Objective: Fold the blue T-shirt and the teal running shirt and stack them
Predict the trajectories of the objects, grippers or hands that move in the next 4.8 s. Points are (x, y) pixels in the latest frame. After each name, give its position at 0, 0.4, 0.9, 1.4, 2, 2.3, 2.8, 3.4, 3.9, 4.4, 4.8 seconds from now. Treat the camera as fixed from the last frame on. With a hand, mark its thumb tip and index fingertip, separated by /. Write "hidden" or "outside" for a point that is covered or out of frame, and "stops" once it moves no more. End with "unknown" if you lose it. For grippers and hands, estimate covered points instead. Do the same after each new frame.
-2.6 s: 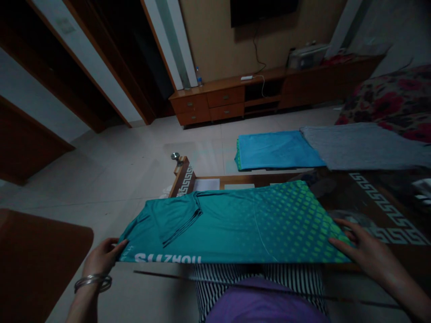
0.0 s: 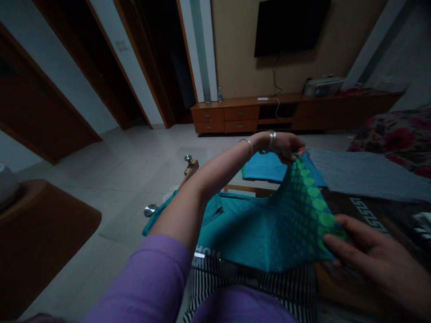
teal running shirt with green dots: (266, 229) (194, 225) (189, 214) (192, 216) (199, 221) (196, 221) (195, 223) (234, 183) (300, 140) (284, 154) (280, 158)
right hand: (320, 238)/(314, 232) (181, 213)/(188, 211) (143, 229)/(145, 225) (136, 250)/(134, 243) (218, 205)/(218, 194) (229, 196)/(232, 190) (227, 201)/(229, 197) (274, 169)/(268, 157) (351, 123)/(353, 111) (313, 143)/(310, 138) (305, 146)/(303, 143)

